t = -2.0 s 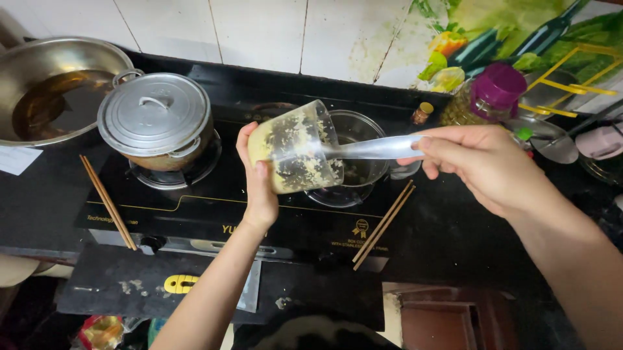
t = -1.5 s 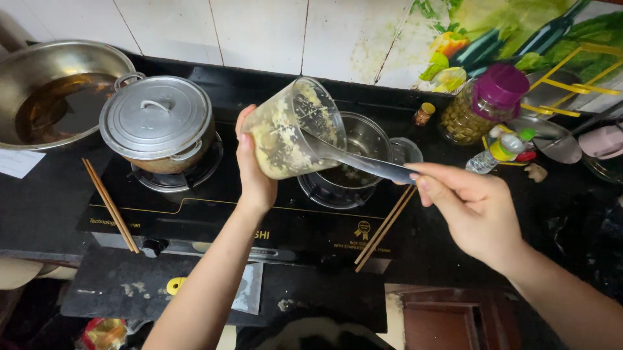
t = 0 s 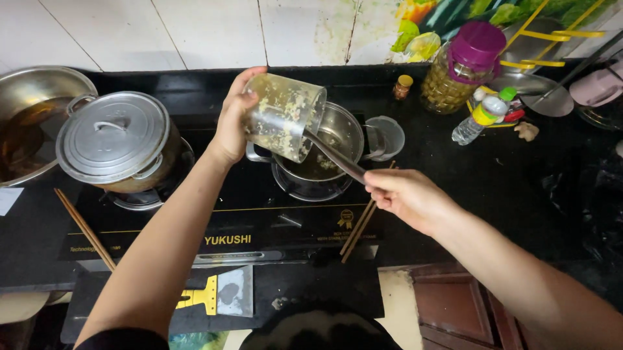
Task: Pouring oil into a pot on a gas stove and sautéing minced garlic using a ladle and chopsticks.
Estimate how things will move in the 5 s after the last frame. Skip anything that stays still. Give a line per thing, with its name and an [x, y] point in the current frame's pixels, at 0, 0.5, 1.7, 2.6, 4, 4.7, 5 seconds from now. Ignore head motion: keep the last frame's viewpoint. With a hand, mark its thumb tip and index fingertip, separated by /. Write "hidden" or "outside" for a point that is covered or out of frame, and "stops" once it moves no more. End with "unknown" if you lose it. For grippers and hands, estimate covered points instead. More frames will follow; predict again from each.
clear plastic chopper cup: [283, 116] [303, 113] [276, 107] [290, 116] [252, 98] [260, 136] [263, 133]
grey ladle: [333, 156] [359, 156] [339, 153] [340, 152] [350, 149] [319, 148] [320, 143]
left hand: [251, 96]/[265, 69] [286, 97]/[289, 67] [233, 86]/[256, 65] [262, 87]/[282, 69] [221, 72]/[262, 75] [230, 83]/[275, 91] [232, 81]/[276, 89]
right hand: [372, 177]/[368, 183] [397, 178]/[394, 173] [390, 185]/[385, 177] [377, 177]/[381, 172] [414, 183]/[419, 175] [383, 158]/[382, 148] [381, 159]/[383, 149]

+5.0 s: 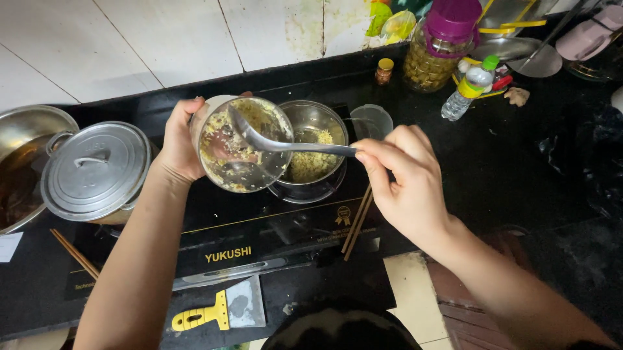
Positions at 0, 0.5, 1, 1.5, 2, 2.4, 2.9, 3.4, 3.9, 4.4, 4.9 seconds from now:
clear plastic chopper cup: [242, 143] [253, 134] [248, 137] [249, 118] [235, 122] [228, 122] [200, 134] [185, 168] [200, 221] [202, 236] [194, 246]
grey ladle: [297, 147] [297, 145] [300, 141] [309, 139] [347, 156] [346, 165] [360, 142] [344, 139] [347, 165] [354, 166] [355, 162]
left hand: [200, 97]/[250, 96] [209, 91]/[254, 100] [206, 91]/[250, 101] [210, 84]/[249, 96] [201, 92]/[232, 105] [183, 106]/[230, 100] [147, 134]/[195, 111] [130, 185]/[184, 144] [159, 239]/[206, 203] [166, 249]/[217, 215] [160, 259]/[210, 226]
right hand: [362, 154]/[361, 144] [364, 150]/[362, 142] [365, 148]/[364, 141] [352, 152]/[352, 145] [391, 174]/[392, 169] [386, 191]/[384, 185] [401, 196]/[395, 185] [379, 208]/[372, 208] [373, 205]/[366, 205] [382, 202]/[380, 207] [382, 203]/[378, 206]

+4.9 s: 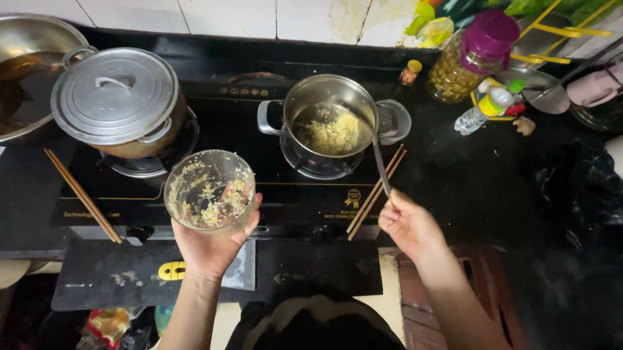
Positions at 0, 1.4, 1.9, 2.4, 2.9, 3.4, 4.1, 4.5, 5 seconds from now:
clear plastic chopper cup: [210, 192] [230, 194] [230, 194] [230, 194] [230, 193] [235, 197] [257, 166] [260, 149] [258, 129]
grey ladle: [376, 148] [367, 162] [402, 158] [378, 152] [355, 157] stops
pair of wooden chopsticks: [376, 192] [376, 192] [376, 192] [376, 192] [376, 192] [366, 201] [333, 228] [323, 196] [313, 165]
left hand: [176, 196]/[230, 175] [264, 236]/[279, 243] [316, 232]/[330, 237] [236, 240]/[256, 244] [194, 208]/[241, 205] [201, 200]/[237, 182] [189, 170]/[248, 141] [196, 114]/[265, 123] [194, 86]/[261, 98]
right hand: [395, 191]/[391, 193] [388, 217]/[383, 206] [426, 208]/[418, 197] [408, 173]/[401, 171] [383, 217]/[383, 200] [438, 214]/[438, 209] [339, 229]/[331, 223] [323, 202]/[315, 199] [316, 189]/[312, 191]

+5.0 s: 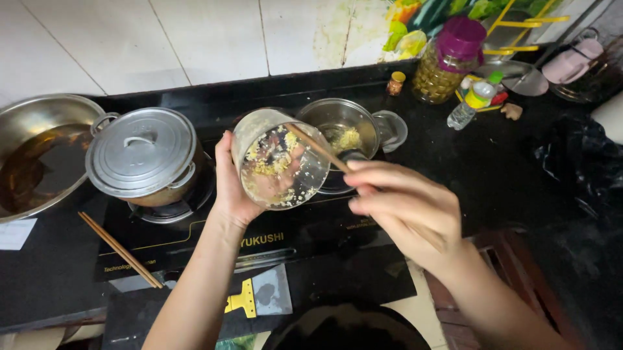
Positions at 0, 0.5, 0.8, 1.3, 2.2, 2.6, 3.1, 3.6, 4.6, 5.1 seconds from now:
clear plastic chopper cup: [280, 159] [278, 148] [275, 138] [268, 135] [271, 142] [270, 140] [265, 135] [263, 130] [289, 87] [306, 87]
pair of wooden chopsticks: [355, 177] [364, 169] [375, 138] [368, 144] [359, 166] [342, 194] [322, 201] [351, 189] [348, 149] [339, 165]
left hand: [224, 132]/[282, 131] [224, 117]/[275, 116] [226, 105]/[273, 110] [214, 100]/[265, 100] [218, 108]/[270, 105] [221, 137]/[244, 92] [213, 135]/[236, 91] [213, 129]/[235, 87] [256, 63]/[278, 43] [290, 55]/[312, 52]
right hand: [359, 197]/[358, 199] [366, 185]/[362, 182] [385, 141]/[374, 142] [377, 151]/[372, 155] [362, 172]/[359, 174] [370, 198]/[360, 216] [344, 206]/[339, 229] [377, 192]/[376, 211] [368, 155]/[365, 158] [346, 178]/[339, 187]

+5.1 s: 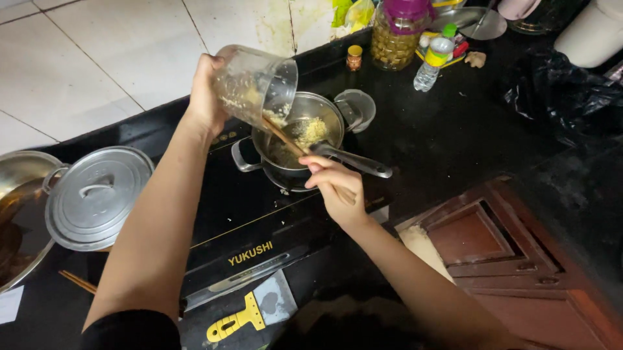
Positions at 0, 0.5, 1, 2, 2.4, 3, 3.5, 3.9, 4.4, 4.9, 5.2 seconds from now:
clear plastic chopper cup: [254, 87] [251, 88] [259, 96] [242, 95] [241, 95] [243, 91] [250, 96] [241, 95] [250, 98] [254, 100] [256, 104]
pair of wooden chopsticks: [308, 158] [335, 165] [324, 182] [307, 147] [287, 147] [278, 152] [279, 157] [283, 158] [284, 160] [298, 165] [305, 163]
left hand: [222, 60]/[249, 48] [225, 58]/[231, 63] [227, 64]/[241, 69] [187, 69]/[230, 53] [189, 71]/[234, 47] [187, 70]/[227, 35] [197, 75]/[233, 45] [189, 71]/[228, 43] [203, 70]/[236, 50] [216, 70]/[246, 59] [218, 71]/[250, 63]
right hand: [314, 173]/[309, 183] [341, 181]/[337, 190] [325, 198]/[318, 199] [320, 166]/[311, 158] [302, 165]/[293, 163] [289, 171]/[284, 175] [283, 171]/[289, 163] [294, 172]/[292, 166] [298, 186]/[288, 188] [307, 187]/[298, 193] [323, 184]/[319, 196]

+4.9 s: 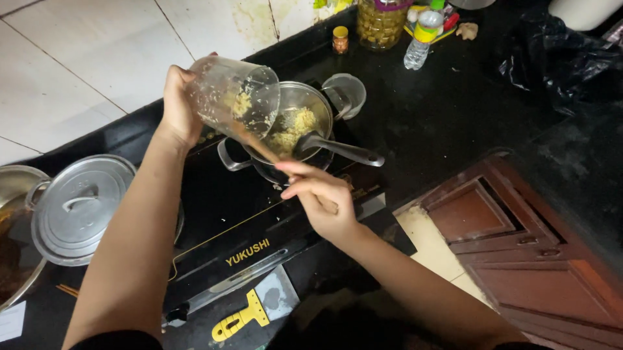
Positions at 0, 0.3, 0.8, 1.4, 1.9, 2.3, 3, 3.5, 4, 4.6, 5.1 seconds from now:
clear plastic chopper cup: [234, 98] [236, 102] [237, 108] [231, 106] [238, 99] [242, 100] [237, 95] [216, 96] [214, 96] [229, 103] [203, 103]
pair of wooden chopsticks: [283, 165] [292, 162] [296, 165] [302, 162] [283, 161] [291, 158] [287, 161] [304, 168] [313, 170] [283, 167] [308, 177]
left hand: [188, 71]/[221, 55] [190, 71]/[225, 59] [195, 74]/[226, 65] [191, 68]/[224, 74] [200, 66]/[229, 70] [206, 62]/[229, 71] [202, 55]/[223, 61] [180, 62]/[196, 68] [171, 60]/[194, 68] [193, 66]/[219, 78] [161, 72]/[198, 75]
right hand: [296, 187]/[286, 195] [313, 182]/[309, 195] [320, 185]/[317, 196] [325, 182]/[323, 191] [292, 183]/[286, 191] [295, 170]/[291, 179] [294, 173]/[291, 181] [320, 198]/[318, 207] [318, 195]/[310, 198] [296, 195]/[292, 204] [316, 202]/[310, 206]

